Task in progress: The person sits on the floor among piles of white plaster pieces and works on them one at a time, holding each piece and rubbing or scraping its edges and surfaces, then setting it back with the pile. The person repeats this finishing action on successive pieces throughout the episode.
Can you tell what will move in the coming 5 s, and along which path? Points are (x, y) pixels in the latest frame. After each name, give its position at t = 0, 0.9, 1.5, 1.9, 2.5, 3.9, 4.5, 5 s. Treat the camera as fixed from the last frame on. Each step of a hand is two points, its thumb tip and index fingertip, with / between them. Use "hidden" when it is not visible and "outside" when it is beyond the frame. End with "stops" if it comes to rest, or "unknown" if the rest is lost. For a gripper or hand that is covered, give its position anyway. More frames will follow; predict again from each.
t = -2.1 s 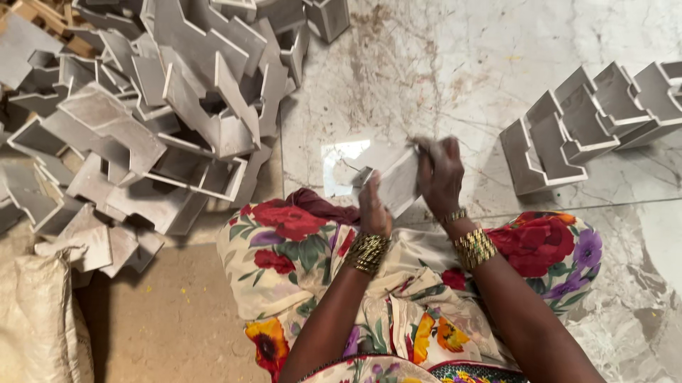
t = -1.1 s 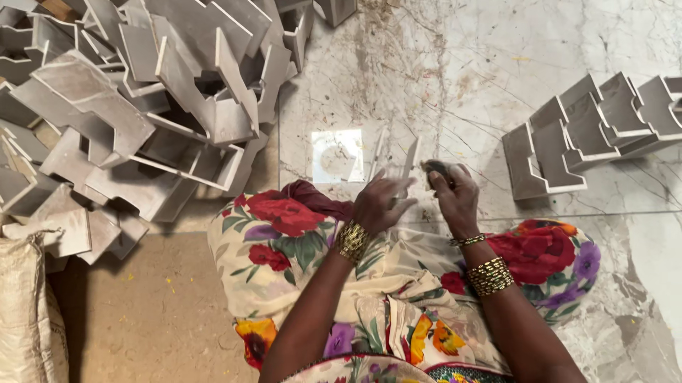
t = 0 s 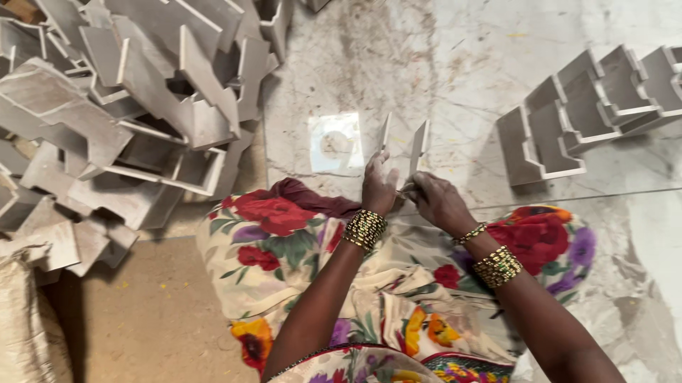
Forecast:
white notched plaster piece: (403, 157) (635, 186) (598, 178) stops
white notched plaster piece: (181, 94) (181, 94) (181, 94) (220, 72) (371, 140) (372, 151) (363, 156) (369, 157)
small dark sanding pad: (408, 189) (610, 194) (389, 124) (354, 145) (421, 149) (423, 150) (401, 131) (404, 158)
left hand: (395, 170)/(386, 155) (591, 191)/(586, 157) (335, 96)/(309, 94) (253, 84)/(237, 73) (389, 141)/(359, 121) (377, 187)/(360, 164) (357, 153)/(333, 145) (362, 152)/(354, 141)
right hand: (409, 192)/(411, 184) (609, 196)/(609, 192) (391, 127)/(385, 121) (353, 142)/(348, 137) (418, 151)/(418, 144) (422, 152)/(420, 144) (400, 135)/(393, 126) (402, 164)/(391, 157)

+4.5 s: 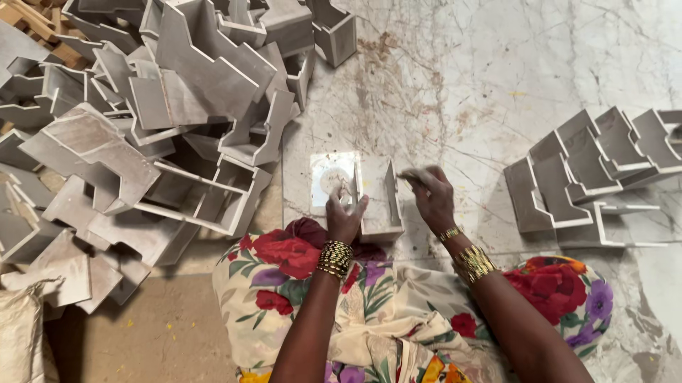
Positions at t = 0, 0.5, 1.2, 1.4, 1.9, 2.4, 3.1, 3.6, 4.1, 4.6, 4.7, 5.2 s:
white notched plaster piece: (375, 199) (382, 201) (381, 195) (380, 194) (387, 203) (352, 172) (402, 194) (404, 194) (403, 201) (418, 206) (418, 207) (385, 200)
small dark sanding pad: (412, 177) (415, 202) (367, 203) (375, 214) (392, 230) (431, 205) (403, 203) (400, 226) (395, 160) (426, 201) (435, 196) (433, 195)
left hand: (367, 195)/(343, 186) (373, 194)/(364, 183) (347, 185)/(365, 179) (370, 192)/(359, 176) (374, 189)/(368, 178) (391, 219)/(371, 192) (390, 215)/(385, 202) (396, 231)/(389, 204) (400, 231)/(387, 202) (397, 235)/(389, 209) (395, 231)/(388, 208) (387, 205)/(370, 186)
right hand: (411, 179)/(405, 171) (413, 208)/(402, 201) (371, 210)/(364, 200) (381, 226)/(371, 215) (401, 228)/(384, 234) (436, 206)/(423, 201) (402, 203)/(399, 198) (405, 230)/(398, 222) (388, 166)/(385, 161) (425, 204)/(419, 198) (433, 199)/(431, 191) (430, 196)/(427, 189)

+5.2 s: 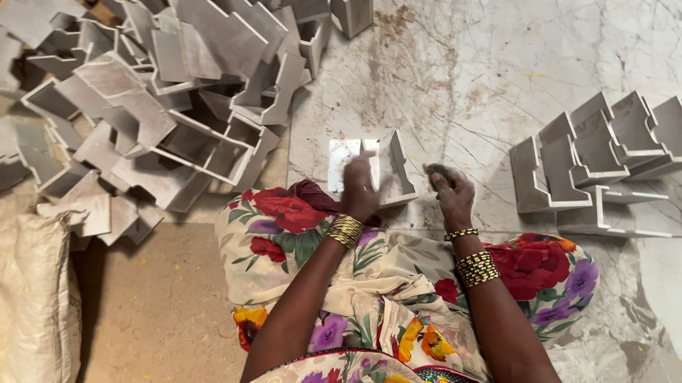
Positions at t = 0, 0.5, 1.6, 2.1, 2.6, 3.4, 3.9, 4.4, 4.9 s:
white notched plaster piece: (386, 170) (389, 175) (378, 161) (378, 162) (379, 162) (408, 178) (411, 174) (394, 168) (388, 167)
small dark sanding pad: (437, 172) (411, 168) (410, 183) (416, 181) (387, 204) (410, 153) (407, 180) (389, 208) (436, 183)
left hand: (390, 179)/(376, 159) (381, 177)/(371, 188) (378, 170)/(347, 158) (378, 168)/(347, 157) (378, 167)/(347, 156) (398, 192)/(383, 155) (393, 186)/(381, 157) (385, 171)/(370, 150) (375, 167)/(365, 156)
right hand: (434, 173)/(432, 166) (414, 169)/(407, 164) (408, 186)/(402, 181) (411, 188)/(407, 186) (396, 201)/(397, 191) (409, 158)/(410, 147) (395, 194)/(401, 194) (386, 210)/(392, 211) (437, 187)/(431, 180)

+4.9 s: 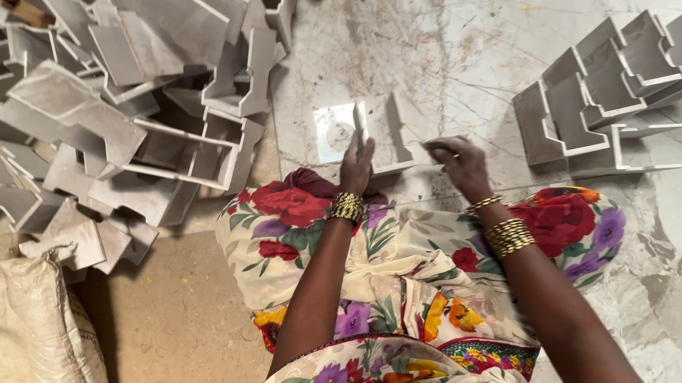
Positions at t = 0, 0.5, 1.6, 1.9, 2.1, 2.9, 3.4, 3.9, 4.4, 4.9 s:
white notched plaster piece: (384, 136) (398, 149) (390, 130) (380, 124) (390, 126) (400, 153) (406, 152) (505, 108) hidden hidden
small dark sanding pad: (437, 147) (421, 128) (420, 153) (393, 155) (404, 100) (440, 124) (398, 171) (501, 135) (571, 113) (291, 133)
left hand: (369, 139)/(357, 128) (414, 187)/(400, 176) (400, 168)/(389, 159) (385, 163)/(376, 155) (387, 160)/(380, 153) (394, 160)/(357, 136) (367, 139)/(369, 134) (468, 131)/(472, 101) (492, 132)/(494, 113) (291, 139)/(302, 127)
right hand: (438, 151)/(431, 143) (425, 128)/(416, 121) (420, 154)/(414, 148) (400, 155)/(391, 149) (394, 97)/(391, 100) (440, 128)/(440, 120) (398, 173)/(390, 167) (509, 139)/(509, 135) (577, 110)/(564, 107) (286, 140)/(279, 137)

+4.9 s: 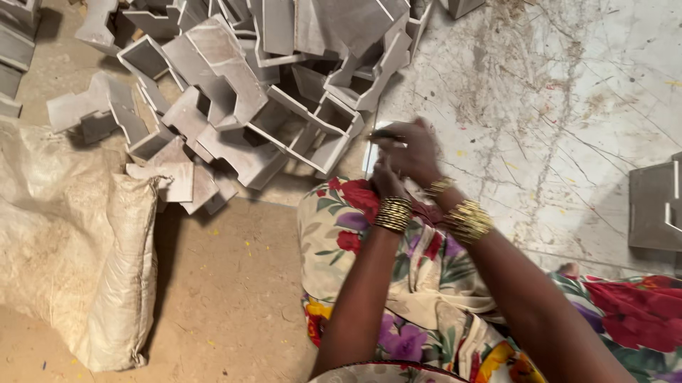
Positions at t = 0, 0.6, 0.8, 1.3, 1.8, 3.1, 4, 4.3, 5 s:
white notched plaster piece: (295, 126) (374, 101) (486, 107) (488, 187) (491, 182) (495, 167) (500, 163) (494, 171) (505, 172)
white notched plaster piece: (330, 133) (346, 146) stops
small dark sanding pad: (386, 137) (423, 115) (523, 130) (496, 186) (488, 184) (502, 141) (505, 182) (483, 199) (511, 177)
left hand: (378, 143)/(389, 134) (442, 148)/(447, 148) (438, 146)/(445, 146) (486, 212)/(471, 170) (488, 228)/(474, 166) (473, 208)/(464, 187) (475, 193)/(473, 182) (473, 191)/(475, 187) (449, 172)/(459, 170)
right hand: (379, 143)/(373, 138) (434, 117)/(424, 108) (521, 132)/(515, 128) (496, 187)/(492, 180) (490, 191)/(482, 182) (495, 133)/(490, 135) (504, 179)/(498, 177) (492, 199)/(487, 192) (503, 182)/(500, 174)

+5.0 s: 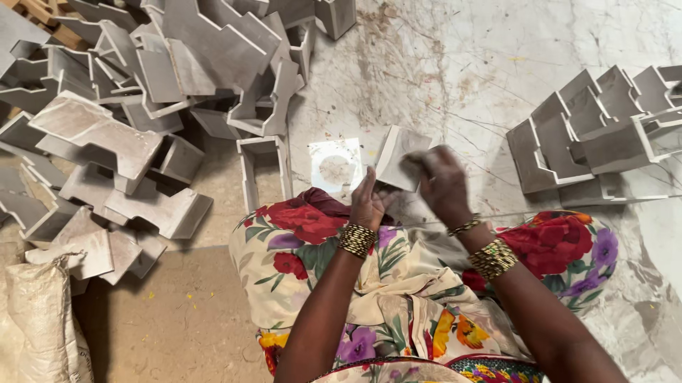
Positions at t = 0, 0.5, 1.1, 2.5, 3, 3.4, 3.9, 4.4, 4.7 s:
white notched plaster piece: (402, 160) (404, 154) (408, 167) (389, 155) (414, 162) (415, 170) (413, 154) (421, 164) (420, 165)
small dark sanding pad: (416, 163) (404, 164) (420, 153) (448, 153) (413, 175) (422, 140) (431, 130) (447, 131) (423, 125)
left hand: (370, 173)/(380, 169) (376, 165)/(385, 168) (389, 174)/(398, 182) (384, 178)/(390, 188) (392, 190)/(376, 160) (400, 187)/(395, 179) (401, 185)/(392, 183) (405, 189)/(402, 178) (406, 189)/(402, 174)
right hand: (411, 168)/(406, 162) (403, 164)/(402, 155) (418, 156)/(414, 152) (445, 153)/(445, 157) (414, 181)/(408, 174) (421, 136)/(415, 138) (427, 125)/(423, 128) (442, 127)/(436, 121) (414, 121)/(409, 120)

